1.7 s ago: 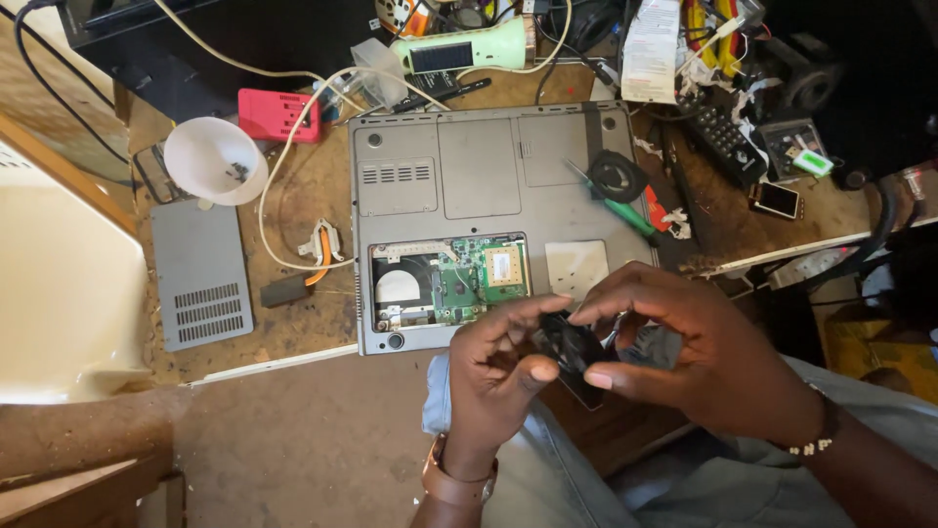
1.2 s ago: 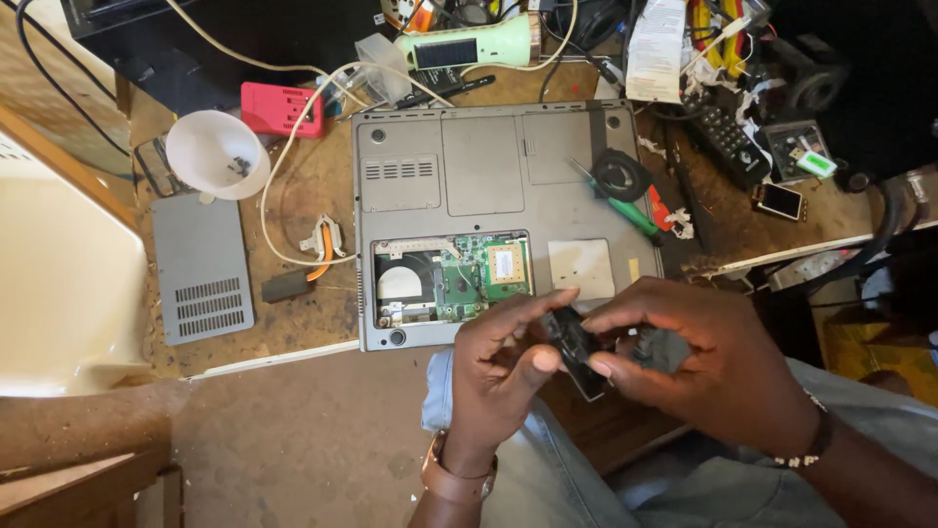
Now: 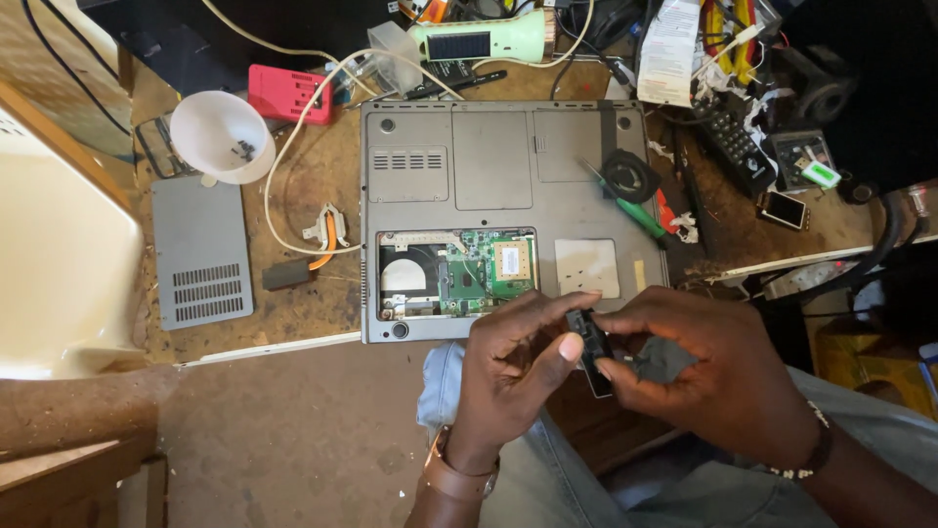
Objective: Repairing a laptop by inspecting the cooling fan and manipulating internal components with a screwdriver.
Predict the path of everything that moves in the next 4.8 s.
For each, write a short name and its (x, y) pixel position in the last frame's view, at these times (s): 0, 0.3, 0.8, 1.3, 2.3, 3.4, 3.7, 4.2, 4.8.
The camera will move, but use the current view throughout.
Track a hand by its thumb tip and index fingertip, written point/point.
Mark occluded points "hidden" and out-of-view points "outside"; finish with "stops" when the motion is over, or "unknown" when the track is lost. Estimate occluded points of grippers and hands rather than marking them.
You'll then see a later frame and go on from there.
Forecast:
black cooling fan with wire: (591, 351) (590, 348) (599, 328) (608, 334) (602, 336) (605, 333) (590, 342) (593, 346) (585, 331)
left hand: (577, 337)/(595, 295) (577, 333)/(595, 296) (574, 362)/(564, 256) (574, 355)/(589, 264) (618, 390)/(597, 281) (608, 374)/(594, 278) (572, 367)/(589, 281) (572, 380)/(593, 277) (551, 313)/(589, 312)
right hand: (600, 368)/(597, 324) (599, 365)/(595, 327) (616, 340)/(608, 276) (635, 302)/(624, 289) (614, 380)/(600, 311) (624, 364)/(602, 310) (619, 378)/(595, 330) (611, 416)/(609, 328) (616, 361)/(588, 307)

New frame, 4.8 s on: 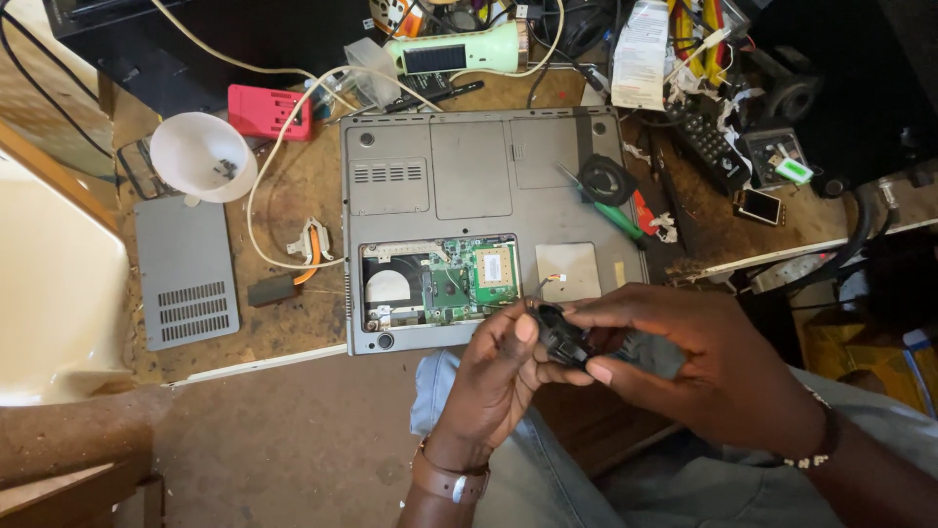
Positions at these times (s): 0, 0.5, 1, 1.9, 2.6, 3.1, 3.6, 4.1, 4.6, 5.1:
black cooling fan with wire: (563, 336) (563, 338) (565, 340) (559, 342) (579, 353) (585, 361) (585, 361) (582, 356) (576, 346) (580, 345)
left hand: (530, 320)/(569, 316) (538, 328)/(561, 330) (544, 330)/(562, 325) (542, 331)/(555, 330) (556, 369)/(575, 297) (568, 381)/(594, 304) (568, 382)/(594, 305) (564, 375)/(587, 299) (555, 364)/(583, 286) (557, 369)/(587, 290)
right hand: (592, 364)/(564, 313) (589, 369)/(566, 306) (591, 372)/(568, 319) (585, 377)/(565, 319) (579, 401)/(576, 321) (586, 399)/(591, 343) (596, 401)/(591, 346) (596, 391)/(585, 335) (584, 392)/(590, 302) (586, 389)/(588, 323)

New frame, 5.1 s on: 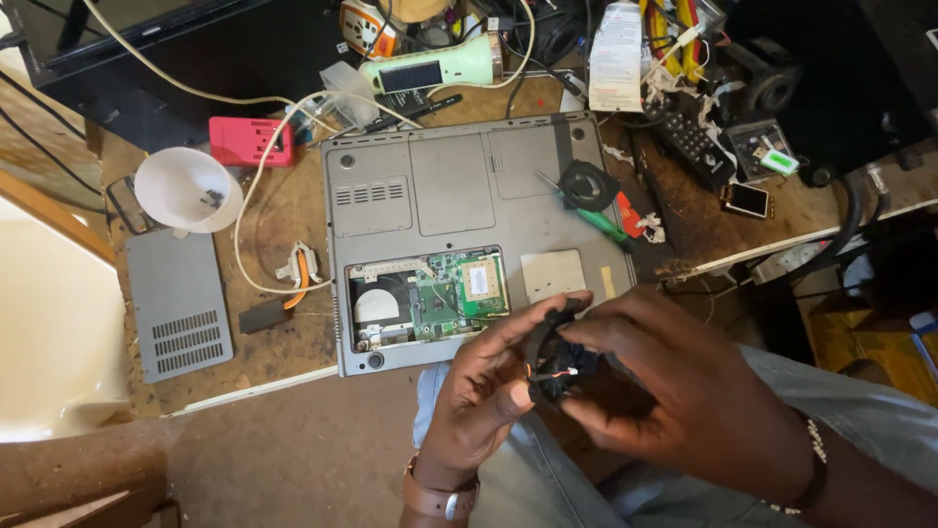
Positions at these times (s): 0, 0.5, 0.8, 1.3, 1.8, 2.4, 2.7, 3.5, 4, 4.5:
black cooling fan with wire: (557, 359) (559, 367) (559, 367) (563, 360) (560, 355) (555, 356) (556, 356) (590, 338) (589, 339) (578, 341)
left hand: (529, 388)/(561, 303) (531, 381)/(558, 306) (536, 383)/(562, 310) (551, 379)/(559, 307) (551, 372)/(549, 304) (547, 377)/(549, 307) (548, 377)/(547, 306) (606, 400)/(574, 332) (582, 385)/(564, 329) (560, 397)/(559, 328)
right hand: (570, 401)/(566, 336) (572, 420)/(555, 338) (572, 413)/(559, 351) (587, 399)/(548, 345) (588, 381)/(549, 341) (586, 383)/(545, 343) (584, 381)/(551, 338) (610, 345)/(607, 315) (604, 339)/(606, 334) (601, 354)/(603, 323)

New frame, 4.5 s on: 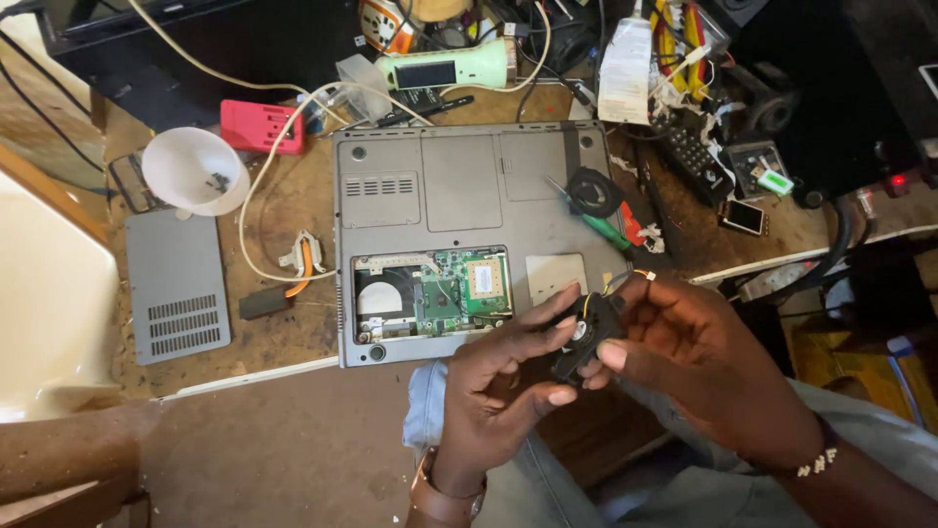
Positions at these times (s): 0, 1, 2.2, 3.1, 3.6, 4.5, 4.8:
black cooling fan with wire: (585, 337) (561, 340) (530, 328) (498, 358) (501, 357) (501, 332) (497, 323)
black ring-shaped fan cover: (594, 192) (594, 192) (594, 192) (597, 200) (605, 190) (581, 289) (597, 310)
left hand: (568, 389)/(569, 322) (558, 352)/(551, 343) (523, 336)/(523, 299) (509, 344)/(520, 321) (502, 337)/(519, 317) (467, 326)/(507, 285) (481, 344)/(478, 246)
right hand: (604, 351)/(606, 323) (572, 358)/(569, 338) (638, 269)/(593, 274) (629, 221)/(608, 202) (635, 216)/(621, 196) (620, 296)/(628, 251) (624, 293)/(598, 274)

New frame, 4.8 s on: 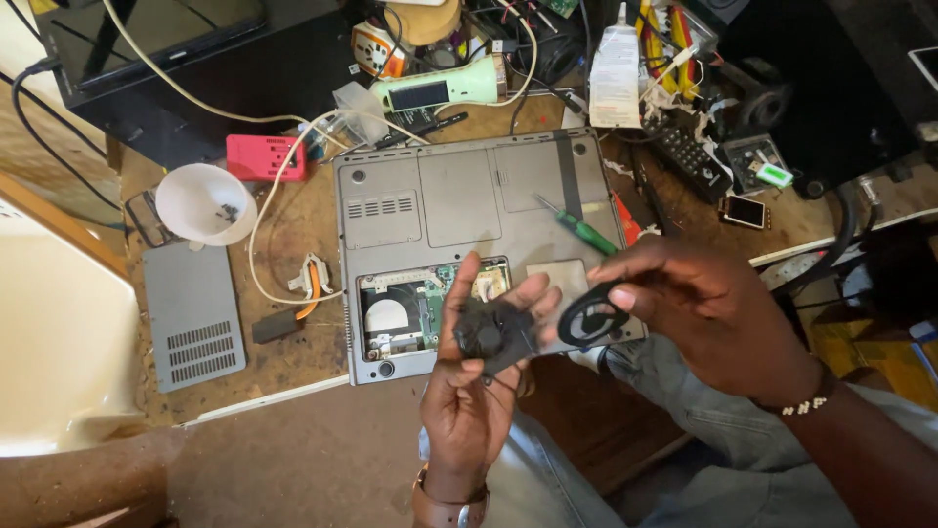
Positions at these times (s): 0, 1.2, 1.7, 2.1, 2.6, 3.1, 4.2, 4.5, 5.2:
black cooling fan with wire: (495, 333) (518, 351) (518, 350) (513, 348) (506, 352) (529, 358) (541, 344) (542, 346) (527, 336)
black ring-shaped fan cover: (594, 314) (585, 299) (612, 284) (628, 278) (618, 292) (584, 350) (575, 354) (580, 350) (589, 324)
left hand: (480, 355)/(474, 259) (498, 351)/(535, 288) (470, 335)/(502, 278) (478, 356)/(498, 280) (505, 395)/(488, 276) (549, 386)/(526, 294) (559, 371)/(518, 278) (562, 373)/(539, 307) (549, 369)/(519, 294)
right hand: (617, 296)/(592, 279) (562, 354)/(562, 246) (597, 287)/(568, 253) (640, 272)/(587, 229) (599, 337)/(589, 251) (581, 397)/(545, 319) (578, 409)/(548, 314) (589, 410)/(555, 313) (590, 374)/(574, 283)

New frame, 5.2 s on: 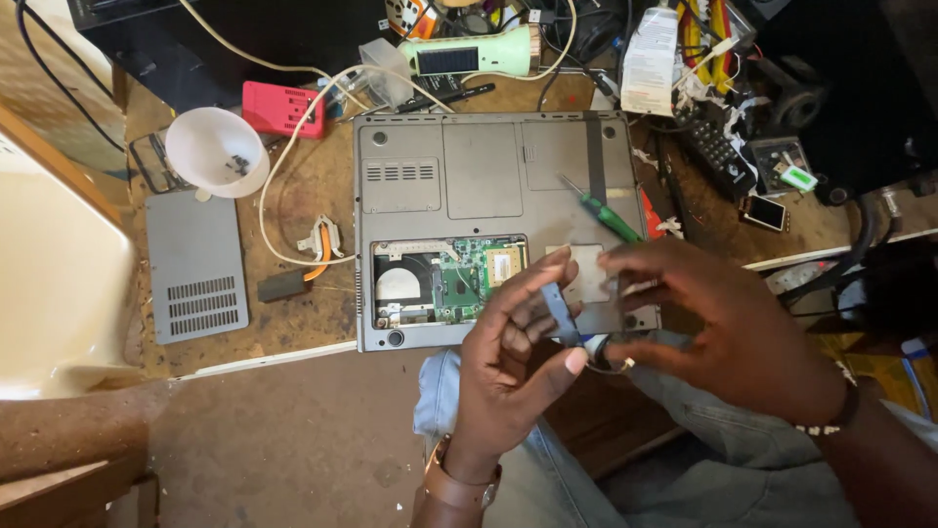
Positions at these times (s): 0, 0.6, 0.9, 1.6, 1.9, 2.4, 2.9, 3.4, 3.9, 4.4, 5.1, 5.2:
black cooling fan with wire: (560, 315) (583, 326) (588, 329) (579, 333) (565, 323) (575, 321) (566, 339) (568, 342) (563, 342) stops
black ring-shaped fan cover: (616, 311) (604, 325) (607, 328) (592, 333) (578, 321) (581, 322) (571, 341) stops
left hand: (581, 351)/(555, 272) (593, 355)/(581, 274) (596, 367)/(589, 286) (598, 365)/(591, 303) (566, 354)/(557, 291) (560, 350)/(552, 293) (553, 330)/(574, 287) (535, 315)/(582, 296) (530, 313)/(570, 292) (535, 313)/(572, 295) (566, 329)/(571, 284) (567, 331)/(578, 277)
right hand: (610, 362)/(603, 268) (607, 373)/(590, 274) (613, 373)/(596, 284) (593, 380)/(577, 297) (596, 391)/(581, 274) (613, 326)/(597, 305) (603, 350)/(592, 327) (602, 344)/(586, 316) (607, 350)/(570, 308) stops

